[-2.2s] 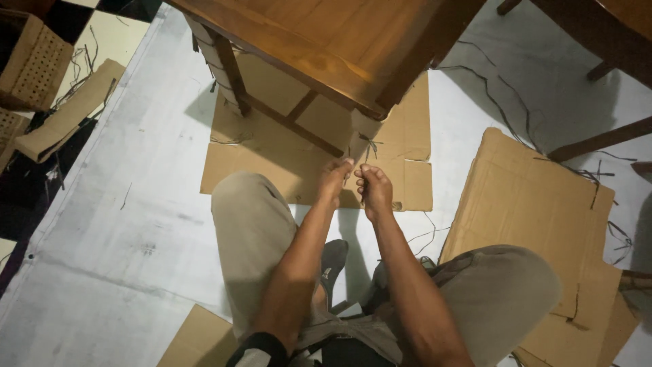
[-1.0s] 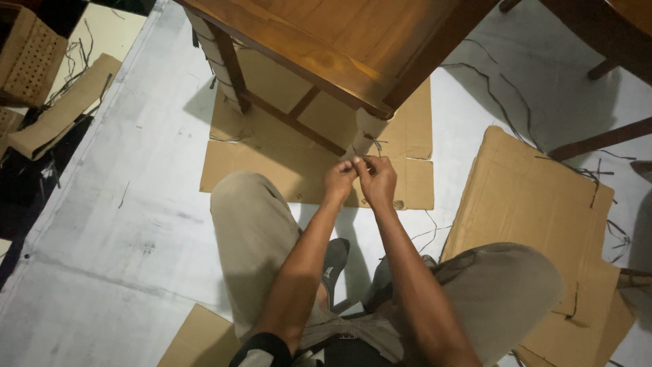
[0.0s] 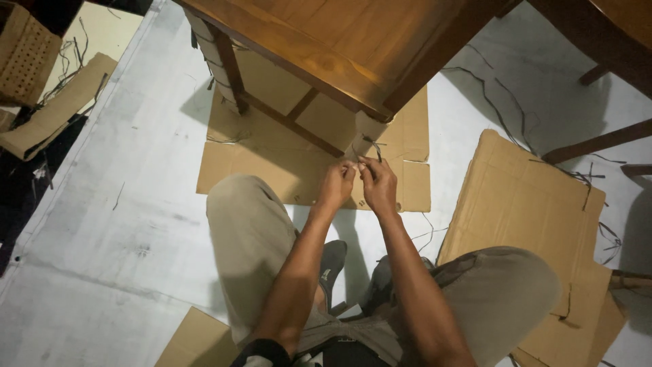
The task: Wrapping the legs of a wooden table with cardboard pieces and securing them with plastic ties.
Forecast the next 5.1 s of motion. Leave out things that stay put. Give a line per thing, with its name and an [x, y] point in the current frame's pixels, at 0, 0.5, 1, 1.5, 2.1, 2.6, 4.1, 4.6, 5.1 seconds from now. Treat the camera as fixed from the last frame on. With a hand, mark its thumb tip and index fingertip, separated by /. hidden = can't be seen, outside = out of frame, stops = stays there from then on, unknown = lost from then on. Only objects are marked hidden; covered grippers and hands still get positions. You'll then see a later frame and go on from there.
right hand: [362, 167]/[359, 160] [363, 167]/[362, 164] [364, 168]/[361, 164] [365, 166]/[364, 164] [365, 172]/[363, 167] [374, 163]/[376, 162] [362, 167]/[362, 164] [367, 169]/[366, 164] [369, 163]/[374, 161]

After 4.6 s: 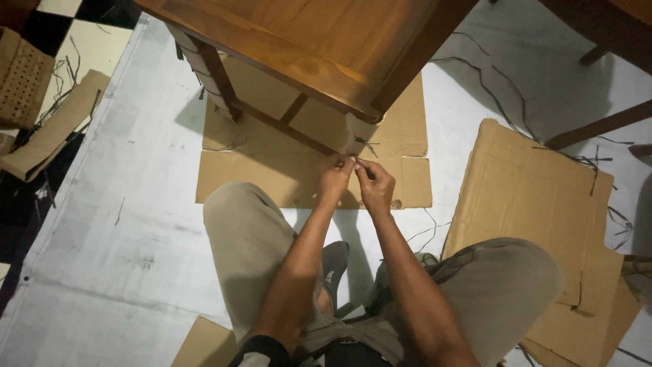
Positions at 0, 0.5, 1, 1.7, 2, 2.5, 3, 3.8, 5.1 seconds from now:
black plastic tie: [354, 158] [356, 159] [353, 158] [352, 159] [354, 159] [355, 158] [355, 159] [345, 145] [345, 145]
left hand: [354, 163]/[350, 174] [352, 160]/[351, 173] [350, 161]/[348, 181] [349, 168]/[354, 162] [349, 170]/[352, 162] [344, 168]/[343, 183] [347, 171]/[346, 171] [372, 198]/[374, 196] [434, 253]/[434, 254]
right hand: [358, 168]/[357, 163] [360, 162]/[366, 160] [357, 166]/[356, 163] [355, 166]/[354, 162] [357, 166]/[355, 163] [370, 162]/[374, 159] [370, 158]/[375, 153] [408, 174]/[407, 174] [442, 265]/[441, 261]

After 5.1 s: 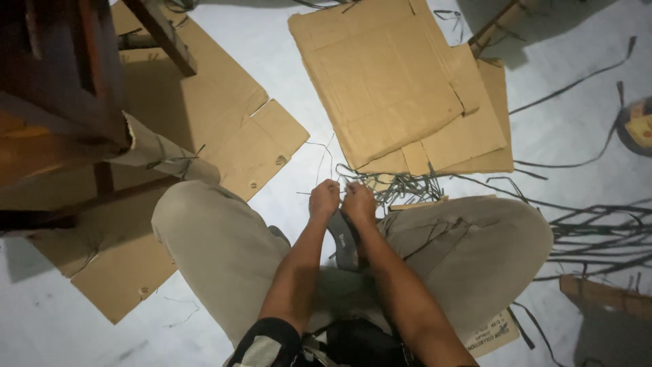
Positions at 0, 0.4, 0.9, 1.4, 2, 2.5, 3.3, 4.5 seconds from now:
black plastic tie: [348, 175] [343, 181] [346, 178] [339, 174] [322, 169] [293, 185] [205, 205] [156, 196]
left hand: [335, 188]/[338, 187] [326, 176]/[330, 175] [329, 187]/[330, 181] [326, 181]/[326, 179] [314, 168]/[317, 166] [290, 204]/[292, 202] [186, 216]/[192, 215] [126, 218]/[103, 191]
right hand: [349, 191]/[348, 188] [352, 177]/[354, 171] [363, 184]/[361, 179] [343, 189]/[339, 184] [330, 174]/[325, 172] [299, 157]/[289, 154] [228, 206]/[228, 205] [185, 183]/[188, 190]

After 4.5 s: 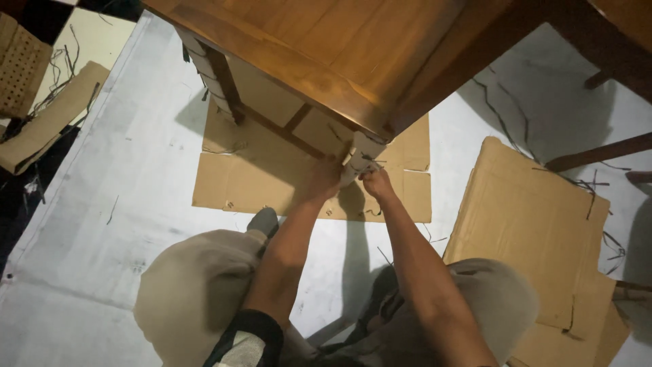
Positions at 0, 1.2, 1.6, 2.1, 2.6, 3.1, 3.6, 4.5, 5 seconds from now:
black plastic tie: [354, 168] [358, 186] [355, 185] [351, 188] [351, 185] [347, 185] [350, 186] [347, 183] [347, 180]
left hand: [340, 167]/[348, 141] [346, 191]/[346, 191] [353, 191]/[352, 192] [353, 196]/[352, 195] [352, 202]/[353, 195] [344, 193]/[345, 191] [346, 192]/[344, 194] [336, 182]/[340, 180] [337, 178]/[343, 180]
right hand: [367, 174]/[360, 179] [362, 192]/[359, 191] [357, 193]/[357, 191] [357, 202]/[354, 200] [352, 188]/[355, 187] [356, 199]/[349, 186] [354, 194]/[350, 186] [354, 186]/[355, 182] [353, 185]/[353, 183]

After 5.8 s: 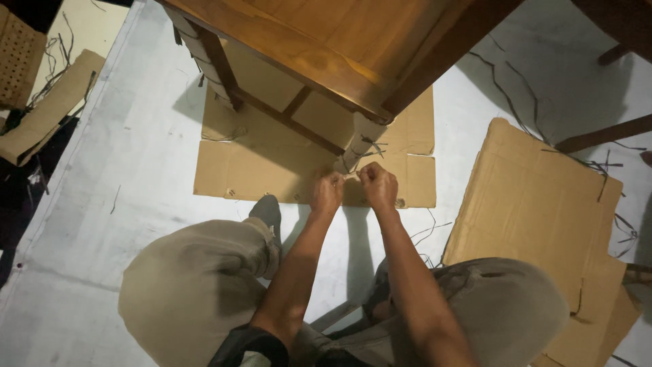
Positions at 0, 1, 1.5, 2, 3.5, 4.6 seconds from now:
right hand: [362, 175]/[362, 175] [368, 175]/[368, 175] [355, 187]/[351, 181] [353, 174]/[354, 172] [353, 174]/[352, 173] [363, 169]/[368, 163]

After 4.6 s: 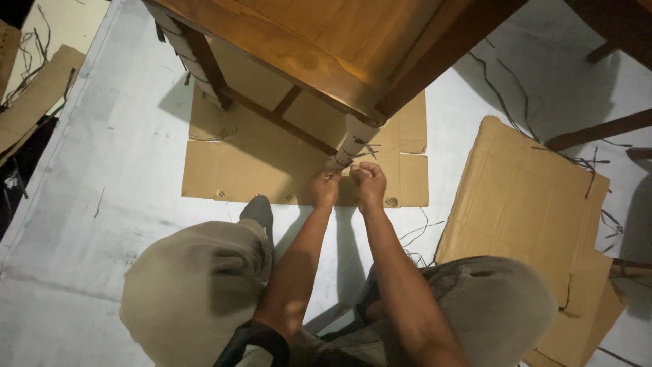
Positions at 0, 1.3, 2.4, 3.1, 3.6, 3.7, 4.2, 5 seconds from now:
black plastic tie: hidden hidden [427, 257] [431, 256] [436, 249] [449, 237] [432, 219] [378, 205]
left hand: [338, 176]/[337, 174] [341, 194]/[340, 191] [403, 237]/[404, 238] [415, 244]/[414, 243] [430, 242]/[427, 241] [440, 237]/[433, 237] [441, 214]/[436, 211] [380, 199]/[377, 196]
right hand: [357, 170]/[362, 164] [390, 166]/[393, 158] [454, 258]/[453, 256] [434, 269]/[435, 267] [440, 253]/[436, 253] [453, 245]/[450, 244] [440, 231]/[439, 230] [385, 214]/[384, 213]

